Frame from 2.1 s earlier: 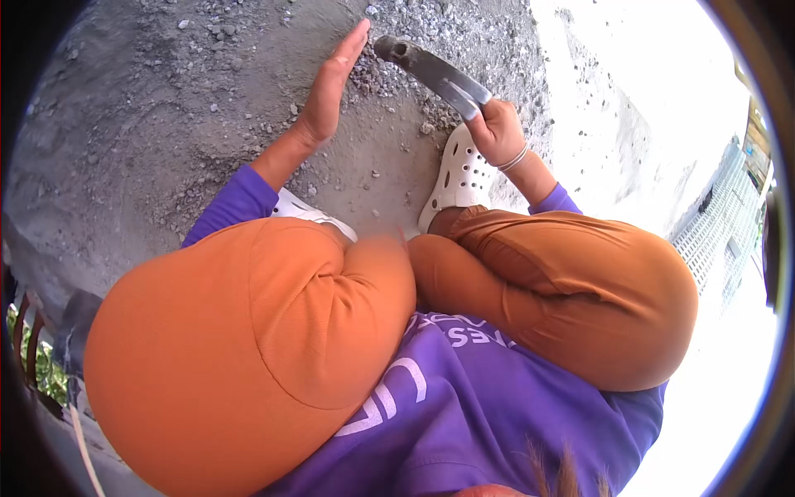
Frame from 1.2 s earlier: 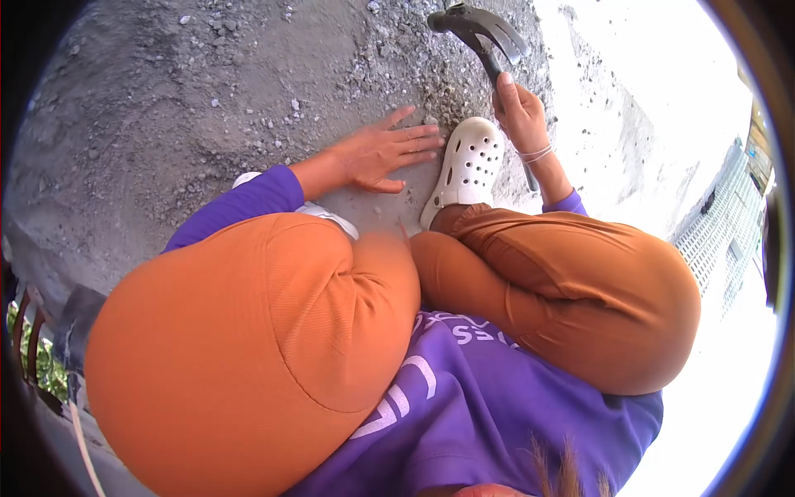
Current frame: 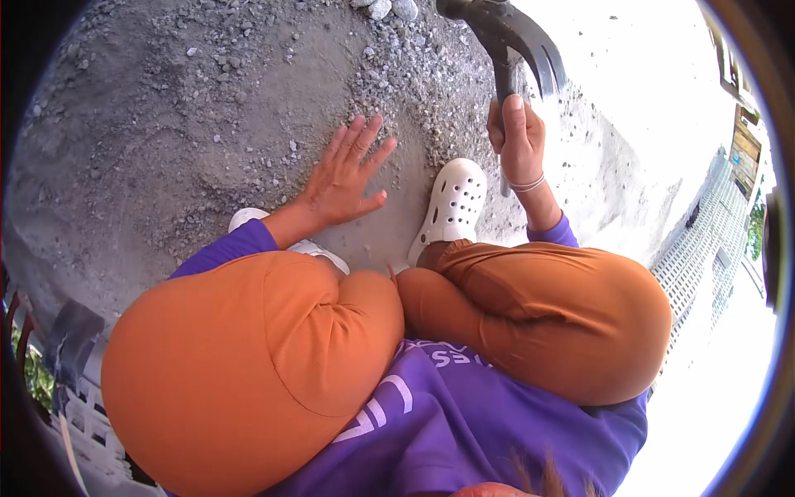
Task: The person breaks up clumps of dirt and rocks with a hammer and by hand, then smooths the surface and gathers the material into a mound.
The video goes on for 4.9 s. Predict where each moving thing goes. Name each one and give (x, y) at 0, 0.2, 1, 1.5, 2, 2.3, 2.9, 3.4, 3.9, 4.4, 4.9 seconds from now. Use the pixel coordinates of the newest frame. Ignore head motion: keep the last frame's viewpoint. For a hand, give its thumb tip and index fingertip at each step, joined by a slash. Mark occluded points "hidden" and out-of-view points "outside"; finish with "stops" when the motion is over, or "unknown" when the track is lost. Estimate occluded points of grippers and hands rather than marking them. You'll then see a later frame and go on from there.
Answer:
claw hammer: (504, 60) (459, 70) (478, 75) (454, 65) (454, 74) (531, 73) (466, 74) (461, 74) (471, 103) (487, 103) (460, 93)
left hand: (383, 193)/(394, 139) (385, 185)/(388, 129) (397, 90)/(402, 49) (359, 89)/(371, 42) (363, 92)/(365, 37) (354, 95)/(357, 39) (347, 92)/(349, 40) (335, 109)/(337, 55) (376, 218)/(405, 180) (378, 112)/(411, 77) (355, 88)/(354, 43)
right hand: (509, 97)/(489, 126) (466, 93)/(467, 121) (494, 109)/(479, 141) (467, 94)/(467, 122) (461, 100)/(468, 126) (529, 103)/(505, 129) (474, 109)/(469, 138) (469, 107)/(464, 133) (484, 133)/(480, 159) (504, 136)/(490, 165) (472, 121)/(467, 150)

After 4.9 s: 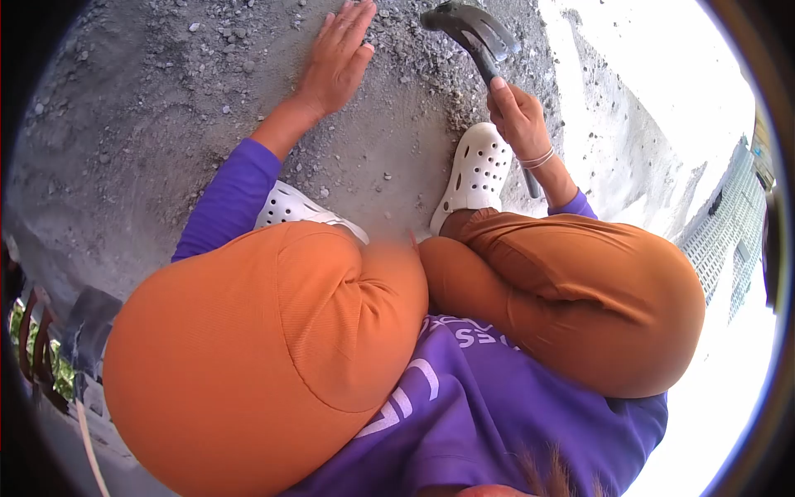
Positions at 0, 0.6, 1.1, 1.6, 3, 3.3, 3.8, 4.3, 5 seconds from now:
claw hammer: (481, 52) (487, 66) (567, 68) (506, 38) (494, 32) (573, 26) (461, 39) (491, 38) (454, 51)
left hand: (367, 46)/(364, 4) (351, 51)/(322, 8) (359, 34)/outside (364, 32)/outside (411, 73)/(414, 32) (349, 29)/outside (353, 42)/outside (346, 40)/outside unknown
right hand: (495, 81)/(490, 112) (501, 93)/(492, 123) (577, 100)/(537, 117) (522, 71)/(513, 109) (520, 66)/(516, 101) (584, 66)/(539, 95) (475, 71)/(475, 100) (497, 74)/(489, 93) (466, 76)/(479, 103)

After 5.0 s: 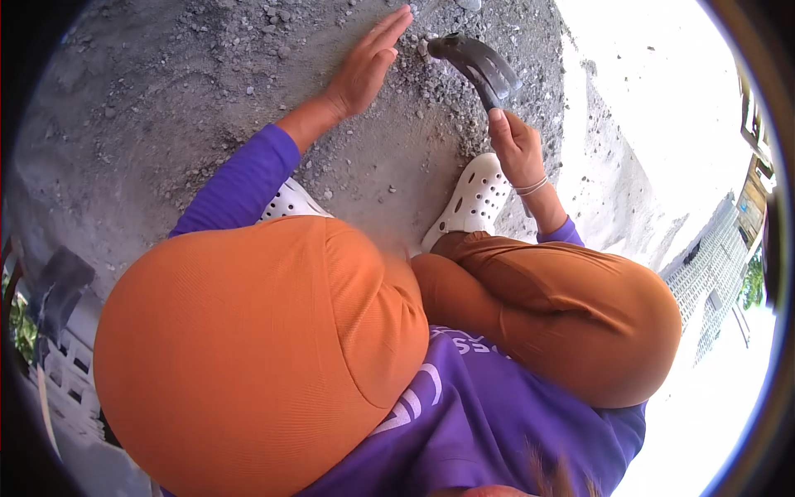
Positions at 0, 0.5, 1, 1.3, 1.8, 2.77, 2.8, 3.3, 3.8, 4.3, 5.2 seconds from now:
claw hammer: (483, 83) (470, 101) (476, 106) (556, 95) (565, 86) (536, 84) (546, 88) (515, 80) (516, 68) (518, 64) (476, 61)
right hand: (491, 110)/(495, 135) (478, 122)/(496, 141) (479, 128)/(490, 145) (558, 131)/(529, 144) (565, 119)/(533, 135) (539, 123)/(514, 143) (551, 126)/(518, 141) (529, 116)/(508, 145) (531, 101)/(511, 131) (534, 94)/(514, 129) (487, 85)/(489, 118)

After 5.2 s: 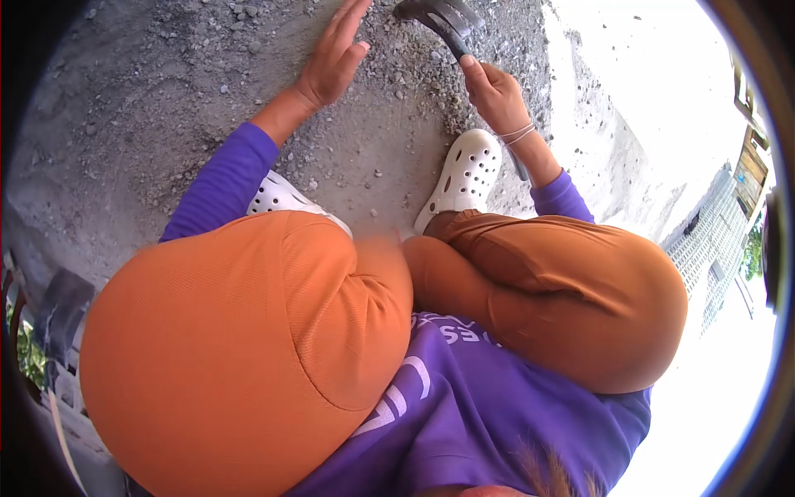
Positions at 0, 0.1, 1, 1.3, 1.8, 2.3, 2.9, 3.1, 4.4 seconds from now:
claw hammer: (452, 35) (463, 36) (560, 75) (461, 65) (469, 69) (556, 40) (531, 49) (564, 92) (542, 99)
pale angular dirt clump: hidden hidden hidden hidden outside (423, 27) (477, 55) (477, 55) hidden
left hand: (361, 43)/outside (362, 45)/outside (390, 93)/(433, 67) (360, 66)/(372, 44) outside (402, 68)/(423, 38) (382, 55)/(398, 8) (386, 55)/(399, 9) (418, 123)/(447, 81)
right hand: (465, 58)/(471, 92) (481, 62)/(482, 96) (572, 104)/(529, 124) (478, 91)/(476, 120) (478, 91)/(478, 120) (568, 80)/(533, 107) (542, 88)/(522, 115) (561, 121)/(534, 140) (549, 122)/(528, 150)

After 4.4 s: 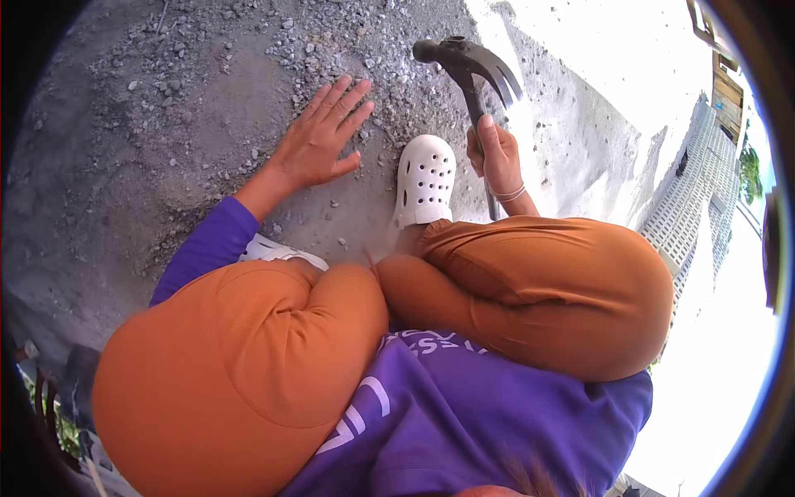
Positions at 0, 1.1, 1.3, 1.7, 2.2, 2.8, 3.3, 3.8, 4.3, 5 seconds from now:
claw hammer: (472, 87) (442, 35) (452, 82) (440, 58) (456, 66) (420, 97) (456, 80) (437, 88) (433, 113) (401, 112)
gray rounded dirt clump: hidden hidden hidden hidden (332, 9) (338, 64) stops
left hand: (355, 147)/(371, 98) (331, 85)/(343, 48) (296, 63)/(299, 24) (324, 14)/outside (340, 39)/(346, 18) (303, 110)/(316, 76) (315, 125)/(329, 92) (310, 123)/(324, 87) (286, 115)/(298, 82) (276, 114)/(289, 81)
right hand: (485, 110)/(472, 145) (458, 60)/(455, 98) (455, 105)/(454, 131) (458, 98)/(446, 133) (466, 104)/(459, 137) (433, 121)/(442, 139) (466, 104)/(464, 134) (442, 116)/(437, 118) (425, 140)/(426, 128) (410, 136)/(432, 141)

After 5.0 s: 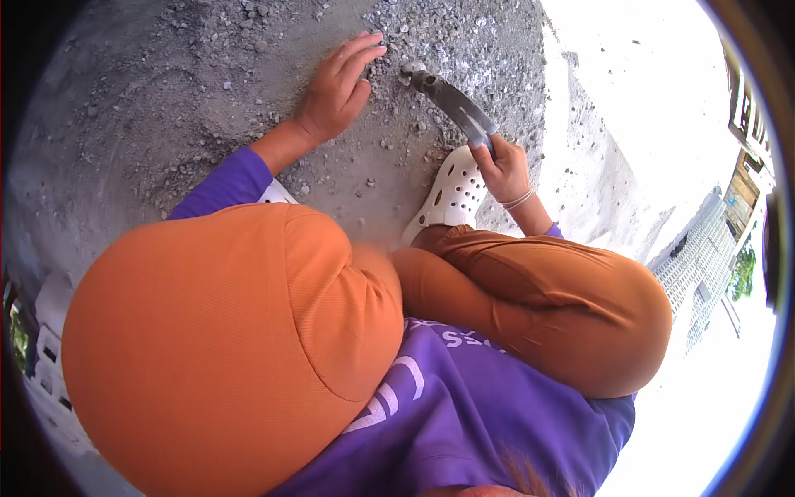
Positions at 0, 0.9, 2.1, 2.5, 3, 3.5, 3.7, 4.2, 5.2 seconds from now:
claw hammer: (466, 118) (476, 102) (543, 90) (515, 84) (525, 77) (495, 87) (483, 85) (485, 83) (528, 118)
left hand: (357, 76)/(384, 49) (387, 160)/(420, 137) (381, 105)/(407, 71) (373, 104)/(401, 70) (372, 105)/(398, 68) (373, 105)/(399, 69) (373, 104)/(400, 68) stops
right hand: (469, 141)/(484, 153) (470, 129)/(478, 139) (543, 120)/(509, 131) (520, 117)/(504, 147) (527, 111)/(514, 140) (490, 118)/(491, 132) (477, 115)/(480, 126) (484, 113)/(481, 126) (515, 142)/(509, 135)

